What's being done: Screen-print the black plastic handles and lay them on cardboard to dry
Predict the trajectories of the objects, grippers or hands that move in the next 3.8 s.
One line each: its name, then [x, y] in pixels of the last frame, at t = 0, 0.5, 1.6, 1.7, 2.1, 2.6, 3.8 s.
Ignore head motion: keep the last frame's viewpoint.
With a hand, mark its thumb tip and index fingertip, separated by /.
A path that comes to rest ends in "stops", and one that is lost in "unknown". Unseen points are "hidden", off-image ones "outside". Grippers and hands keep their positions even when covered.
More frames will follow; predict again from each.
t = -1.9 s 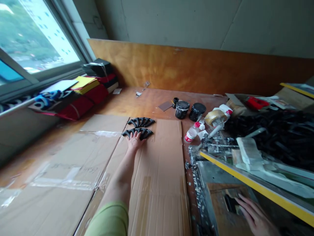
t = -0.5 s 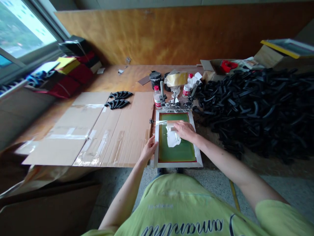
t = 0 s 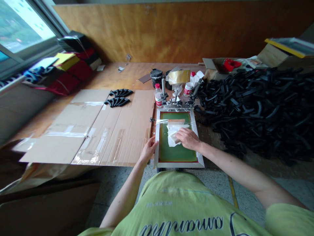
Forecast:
aluminium screen frame with green mesh: [178, 138] [180, 140] [191, 99] [191, 99] [191, 99] [182, 138] [178, 138]
ink-covered squeegee: [177, 136] [176, 117] [176, 117] [176, 117] [176, 117] [176, 117] [176, 125]
black plastic handle: hidden hidden [221, 129] [221, 130] [182, 137] hidden hidden
left hand: [159, 141]/[158, 138] [157, 137]/[155, 132] unknown
right hand: [180, 140]/[178, 141] [182, 115]/[181, 105] [222, 131]/[221, 128] [224, 131]/[222, 129] [188, 135]/[184, 132] [202, 130]/[198, 131] [177, 132]/[172, 126]

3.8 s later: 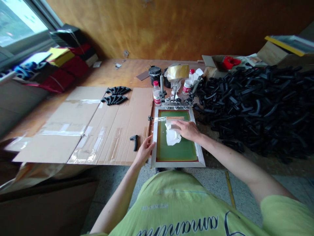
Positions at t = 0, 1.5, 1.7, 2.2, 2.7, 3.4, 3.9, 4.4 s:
aluminium screen frame with green mesh: [177, 137] [199, 94] [199, 94] [199, 94] [180, 137] [176, 136] [176, 136] [193, 104]
ink-covered squeegee: [174, 123] hidden hidden hidden [175, 114] [178, 141] [174, 127] hidden
black plastic handle: hidden [216, 127] [206, 130] [177, 137] hidden hidden hidden [179, 137]
left hand: [156, 142]/[153, 136] [134, 146]/[133, 148] [132, 145]/[130, 149] [136, 104]/[143, 103] [150, 136]/[154, 134] [155, 144]/[154, 139] [155, 144]/[153, 138] [138, 103]/[149, 106]
right hand: [176, 131]/[171, 124] [219, 125]/[217, 128] unknown

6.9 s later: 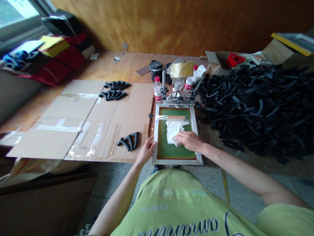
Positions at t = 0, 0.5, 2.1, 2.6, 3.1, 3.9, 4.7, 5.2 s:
aluminium screen frame with green mesh: [176, 134] [177, 135] [196, 89] [196, 89] [181, 135] [176, 134] [198, 104] [198, 90]
ink-covered squeegee: [177, 138] [177, 141] hidden hidden [178, 111] [175, 136] [179, 89] hidden
black plastic handle: hidden hidden [227, 142] [178, 134] hidden hidden [179, 135] [161, 142]
left hand: [156, 142]/[154, 137] [156, 142]/[155, 137] [127, 147]/[128, 154] [140, 108]/[145, 109] [151, 133]/[155, 132] [156, 142]/[154, 136] [144, 101]/[153, 101] [166, 144]/[169, 147]
right hand: [181, 138]/[177, 140] [178, 142]/[175, 142] [230, 147]/[228, 148] [177, 133]/[181, 133] [202, 119]/[199, 119] [179, 138]/[177, 139] [192, 124]/[194, 124] [172, 146]/[171, 146]

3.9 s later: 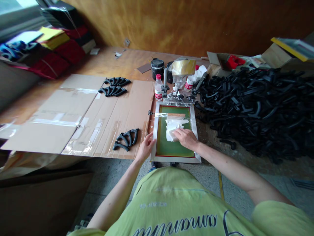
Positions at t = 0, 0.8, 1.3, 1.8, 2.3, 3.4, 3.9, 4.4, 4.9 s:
aluminium screen frame with green mesh: [175, 132] [199, 102] [199, 88] stops
ink-covered squeegee: [175, 134] [181, 87] stops
black plastic handle: [130, 137] [130, 137] [130, 137] [130, 137] [130, 137] [130, 137] [130, 137] [129, 134] [130, 129]
black plastic handle: hidden [178, 133] [160, 140] [115, 153] hidden [113, 145] stops
black plastic handle: [228, 142] [228, 142] [228, 142] [224, 141] [213, 131] [186, 134] [179, 134] [175, 133] [175, 133]
left hand: [155, 139]/[153, 133] [146, 96]/[155, 98] [166, 141]/[168, 145] [120, 150]/[125, 155] unknown
right hand: [179, 136]/[176, 137] [191, 123]/[193, 123] [171, 144]/[170, 143] [225, 142]/[227, 145] [209, 132]/[212, 128] [186, 135]/[188, 132] [181, 135]/[180, 133] [179, 134]/[177, 133] [181, 134]/[176, 133]

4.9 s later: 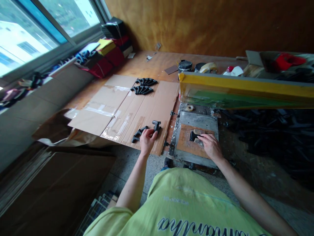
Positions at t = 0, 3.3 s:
black plastic handle: [156, 126] [184, 141]
left hand: [156, 131]/[154, 131] [180, 143]/[178, 141]
right hand: [202, 139]/[196, 137] [242, 131]/[243, 133]

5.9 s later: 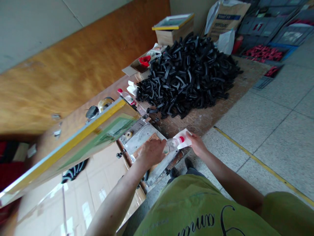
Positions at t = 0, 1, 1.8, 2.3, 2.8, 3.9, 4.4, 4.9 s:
black plastic handle: [147, 175] [147, 175] [147, 175] [146, 166] [142, 180] [145, 175] [143, 171] hidden
white tissue: [183, 138] [172, 145] [171, 154] [153, 150] [146, 166] [147, 151] [154, 106] hidden
clear plastic bottle with red cap: [171, 146] hidden hidden [99, 129] stops
right hand: [185, 132]/[183, 135] [174, 139]/[175, 137] [169, 150]/[175, 147] [153, 147]/[154, 149] [145, 170]/[147, 169] [142, 153]/[147, 150] [151, 105]/[154, 105] [151, 113]/[150, 109]

